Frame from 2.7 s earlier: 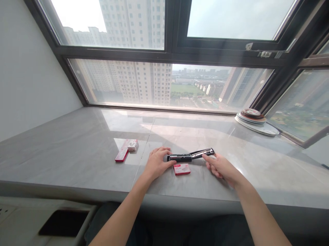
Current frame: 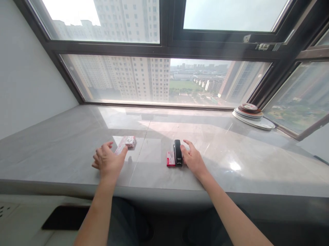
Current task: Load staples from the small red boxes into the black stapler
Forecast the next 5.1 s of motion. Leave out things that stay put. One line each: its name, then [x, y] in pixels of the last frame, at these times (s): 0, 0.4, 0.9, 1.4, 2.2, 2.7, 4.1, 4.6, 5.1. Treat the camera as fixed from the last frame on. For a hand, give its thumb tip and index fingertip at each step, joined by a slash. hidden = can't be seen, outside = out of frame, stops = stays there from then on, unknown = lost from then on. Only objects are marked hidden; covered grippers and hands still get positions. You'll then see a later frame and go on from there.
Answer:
black stapler: [178, 152] [178, 153] [179, 153] [179, 153] [178, 153] [179, 153] [193, 151] [238, 151] [239, 150]
small red staple box: [171, 159] [171, 159] [171, 159] [171, 159] [171, 159] [171, 159] [188, 161] [238, 161] [230, 158]
small red staple box: [119, 150] [138, 162] [172, 157] [174, 160] [174, 160] [174, 160] [188, 157] [237, 158] [230, 155]
small red staple box: [123, 141] [123, 141] [123, 141] [123, 141] [171, 155] [172, 156] [187, 152] [236, 154] [232, 152]
small white patterned box: [131, 141] [131, 141] [131, 141] [131, 141] [131, 141] [131, 141] [181, 143] [224, 143] [223, 145]
left hand: [128, 146]/[117, 142] [143, 167]/[139, 155] [176, 169]/[176, 153] [126, 129]/[129, 130] [173, 163]/[172, 149] [162, 146]/[160, 140] [186, 144]/[182, 146] [230, 143]/[215, 139] [179, 149]/[179, 147]
right hand: [183, 146]/[184, 141] [182, 147]/[182, 143] [182, 148]/[179, 143] [183, 148]/[180, 143] [180, 151]/[179, 144] [185, 147]/[184, 143] [190, 165]/[189, 158] unknown

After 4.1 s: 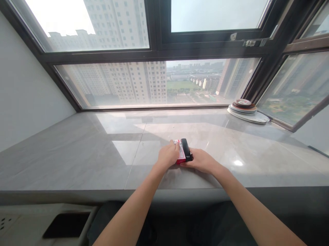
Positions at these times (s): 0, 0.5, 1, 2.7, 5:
black stapler: [187, 150] [231, 147] stops
small red staple box: [181, 160] [231, 156] [221, 156] stops
small red staple box: [181, 156] [230, 154] [221, 153] stops
small red staple box: [180, 152] [229, 150] [222, 150] stops
small white patterned box: [176, 143] [218, 140] [217, 142] stops
left hand: [179, 144]/[177, 145] [223, 140]/[210, 137] [172, 149]/[173, 147] unknown

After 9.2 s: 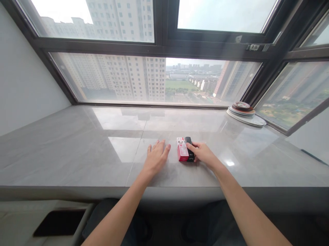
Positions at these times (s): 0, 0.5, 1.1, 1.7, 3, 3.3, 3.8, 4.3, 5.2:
black stapler: [190, 148] [184, 148] [190, 149] [189, 149] [167, 150] [182, 151] stops
small red staple box: [183, 157] [158, 152] [154, 154] [154, 154] [154, 154] [154, 154] [163, 164] [176, 164] [171, 164]
small red staple box: [183, 154] [158, 150] [142, 141] stops
small red staple box: [183, 150] [158, 147] [142, 138] [130, 155] [128, 157] stops
small white patterned box: [180, 141] [159, 140] [162, 137] stops
left hand: [169, 147]/[168, 142] [165, 147]/[156, 138] [146, 141]/[138, 134] [137, 155]/[132, 148] [173, 174]/[172, 160] [172, 173]/[172, 156] [161, 170]/[161, 163] [169, 170]/[167, 163] [168, 170]/[167, 157]
right hand: [187, 144]/[185, 147] [182, 143]/[183, 149] [189, 144]/[187, 148] [188, 145]/[187, 146] [162, 148]/[164, 148] [197, 136]/[191, 138] [196, 159]/[195, 161] [182, 161]/[187, 169] [166, 150]/[167, 151]

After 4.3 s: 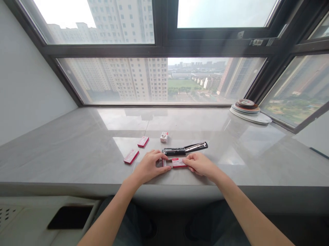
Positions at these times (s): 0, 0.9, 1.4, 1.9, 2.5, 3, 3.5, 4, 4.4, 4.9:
black stapler: [184, 150] [184, 150] [184, 150] [184, 150] [184, 150] [185, 150] [173, 147] [177, 148] [179, 148] [180, 151]
small red staple box: [178, 163] [172, 163] [170, 163] [172, 162] [175, 162] [175, 162] [175, 162] [145, 159] [144, 154] hidden
small red staple box: [143, 141] [143, 141] [143, 141] [143, 141] [143, 141] [143, 141] [143, 141] [143, 141] [144, 141] [156, 138]
left hand: [170, 168]/[169, 161] [170, 169]/[168, 156] [169, 168]/[167, 159] [168, 167]/[165, 160] [169, 157]/[166, 165] [174, 161]/[173, 154] [178, 164]/[173, 162] [147, 160]/[144, 161] [148, 154]/[147, 143] [164, 145]/[164, 135]
right hand: [183, 160]/[188, 167] [168, 149]/[169, 150] [166, 150]/[165, 151] [175, 163]/[175, 165] [185, 163]/[194, 170] [200, 154]/[199, 145] [171, 150]/[174, 148] [176, 149]/[180, 147] [179, 149]/[179, 147] [180, 146]/[179, 146]

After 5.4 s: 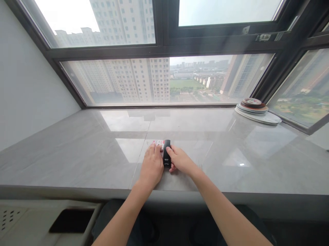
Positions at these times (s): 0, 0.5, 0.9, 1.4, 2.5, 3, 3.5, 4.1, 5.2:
black stapler: [167, 153] [130, 150] [131, 150] [131, 150] [131, 150] [131, 150] [131, 150] [131, 150] [130, 157]
small red staple box: [155, 143] [142, 144] [131, 144] [118, 144] [121, 145] stops
small white patterned box: [160, 144] [124, 146] [124, 144] stops
left hand: [160, 155]/[164, 149] [124, 152]/[129, 146] [120, 152]/[126, 142] [116, 147]/[117, 142] unknown
right hand: [166, 148]/[165, 153] [129, 146]/[130, 150] [151, 144]/[155, 139] [196, 160]/[195, 148] [192, 161]/[194, 148] [189, 163]/[188, 149] unknown

